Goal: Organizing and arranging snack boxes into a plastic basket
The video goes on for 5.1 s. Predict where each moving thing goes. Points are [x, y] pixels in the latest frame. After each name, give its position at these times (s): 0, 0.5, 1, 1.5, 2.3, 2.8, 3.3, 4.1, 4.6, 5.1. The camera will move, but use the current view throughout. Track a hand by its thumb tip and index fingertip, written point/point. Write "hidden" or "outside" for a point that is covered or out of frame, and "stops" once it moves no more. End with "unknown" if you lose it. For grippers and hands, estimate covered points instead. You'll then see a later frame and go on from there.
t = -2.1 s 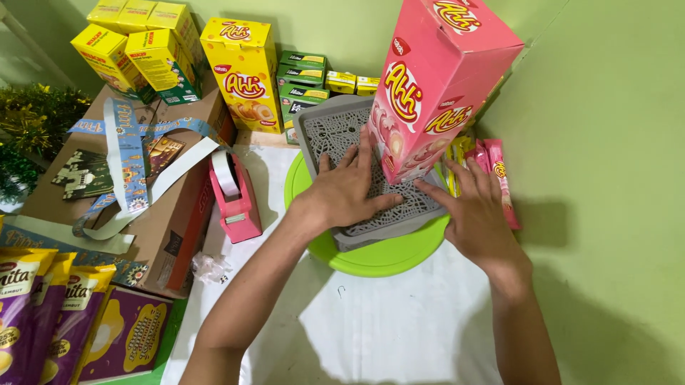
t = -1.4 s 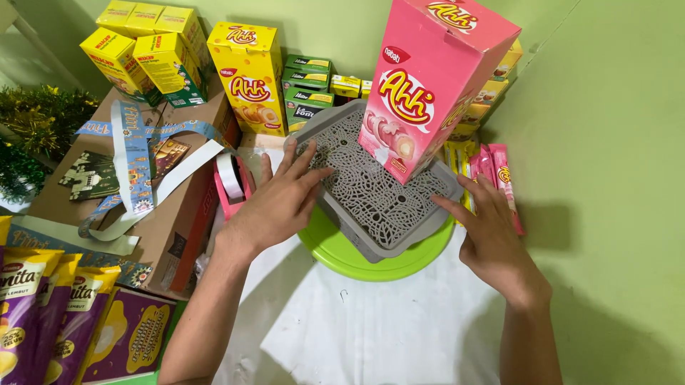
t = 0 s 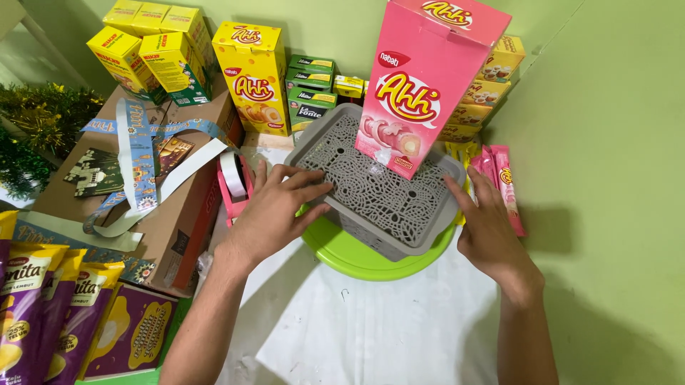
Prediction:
yellow and green Gunung Salju box: [503, 57] [503, 57] [503, 57] [503, 57] [503, 57] [503, 57] [503, 57] [503, 57] [506, 58] [508, 35]
left hand: [327, 208]/[332, 190] [349, 230]/[345, 211] [305, 173]/[291, 143] [306, 176]/[300, 150] [305, 140]/[296, 127] [307, 135]/[302, 119] [310, 147]/[303, 125] [302, 152]/[302, 131] [298, 149]/[298, 130] [295, 149]/[295, 130]
right hand: [470, 225]/[447, 181] [471, 226]/[455, 175] [469, 215]/[477, 161] [476, 197]/[471, 170] [459, 174]/[452, 154] [444, 185]/[448, 152] [444, 188]/[450, 155] [440, 61]/[492, 15] [472, 40]/[509, 27] [510, 31]/[516, 31]

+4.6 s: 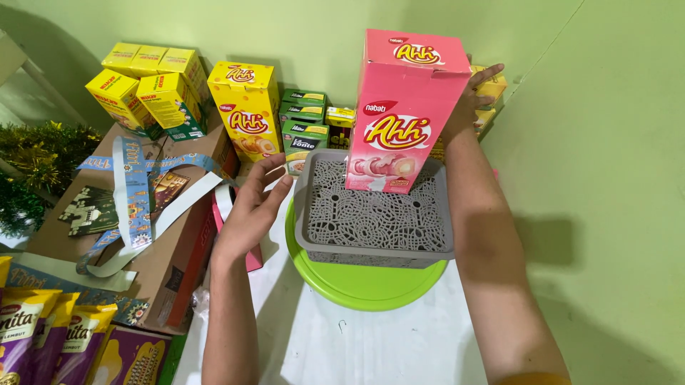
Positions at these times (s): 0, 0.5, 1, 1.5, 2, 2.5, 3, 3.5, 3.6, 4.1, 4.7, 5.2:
yellow and green Gunung Salju box: [484, 86] [480, 68] [498, 141] [468, 195] [348, 190] [349, 195] [523, 199] [441, 189] [440, 188] [434, 188] stops
left hand: [288, 178]/[288, 159] [285, 178]/[285, 158] [287, 178]/[288, 158] [375, 265]/[353, 192] [323, 231]/[318, 232] [305, 199]/[334, 192] [268, 186]/[282, 161] [294, 178]/[299, 162] [295, 178]/[299, 163] [306, 181]/[305, 164] [309, 182]/[307, 164] [310, 186]/[305, 166]
right hand: [454, 67]/[486, 55] [486, 60]/[492, 60] [533, 155]/[525, 123] [493, 240]/[540, 188] [412, 263]/[429, 208] [407, 264]/[407, 182] [536, 247]/[569, 191] [421, 221]/[444, 189] [420, 223]/[442, 190] [411, 222]/[431, 192] [408, 224]/[426, 194] [412, 235]/[449, 180]

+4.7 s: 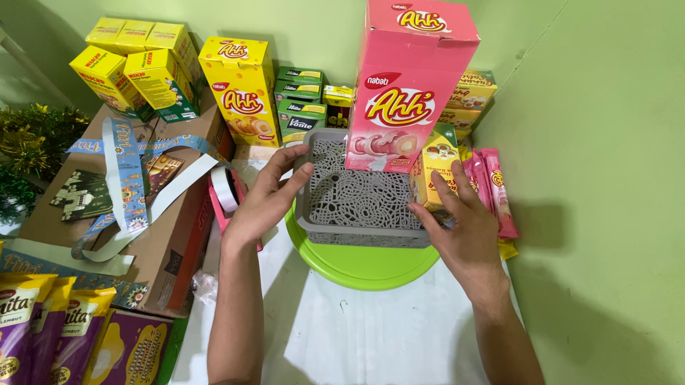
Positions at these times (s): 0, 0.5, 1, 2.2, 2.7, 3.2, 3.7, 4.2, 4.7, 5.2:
left hand: [312, 165]/[308, 148] [313, 170]/[307, 149] [312, 174]/[302, 143] [306, 180]/[297, 146] [307, 182]/[297, 147] [310, 180]/[297, 146] [324, 181]/[320, 131] [352, 161]/[331, 114] [356, 165]/[351, 126] [355, 171]/[350, 126]
right hand: [412, 207]/[431, 176] [416, 218]/[455, 162] [428, 225]/[456, 165] [432, 218]/[457, 162] [433, 225]/[456, 165] [459, 180]/[453, 134] [449, 144]/[444, 116] [432, 131]/[428, 127] [432, 135]/[423, 124] [429, 130]/[423, 120]

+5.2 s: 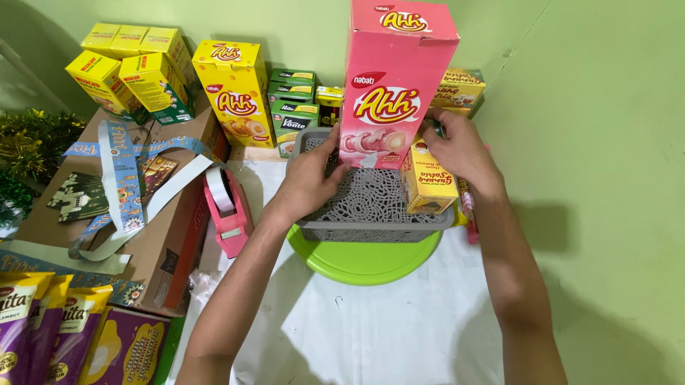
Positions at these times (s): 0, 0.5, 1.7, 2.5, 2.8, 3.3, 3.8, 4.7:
left hand: [347, 168]/[341, 124] [357, 170]/[342, 119] [348, 178]/[340, 122] [351, 179]/[340, 120] [352, 178]/[338, 120] [355, 182]/[331, 124] [356, 187]/[333, 125] [350, 191]/[342, 120]
right hand: [418, 126]/[412, 117] [426, 122]/[420, 116] [417, 230]/[463, 136] [417, 223]/[454, 142] [417, 228]/[454, 139] [426, 215]/[447, 135] [411, 207]/[426, 143] [397, 220]/[419, 144]

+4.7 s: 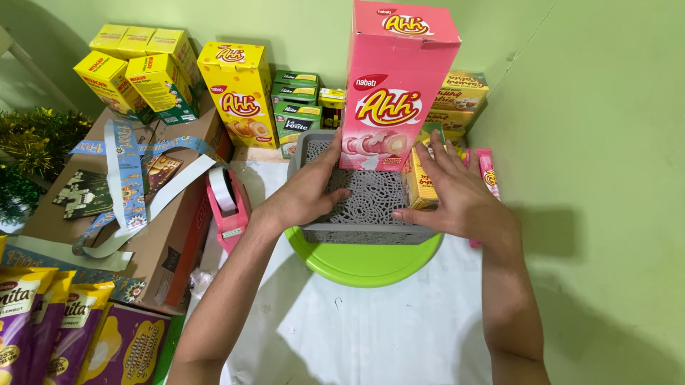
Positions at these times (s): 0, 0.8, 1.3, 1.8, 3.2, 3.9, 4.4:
right hand: [397, 223]/[420, 148] [396, 219]/[419, 147] [396, 218]/[419, 147] [396, 219]/[419, 147] [407, 186]/[418, 148] [421, 202]/[418, 146] [423, 204]/[417, 149]

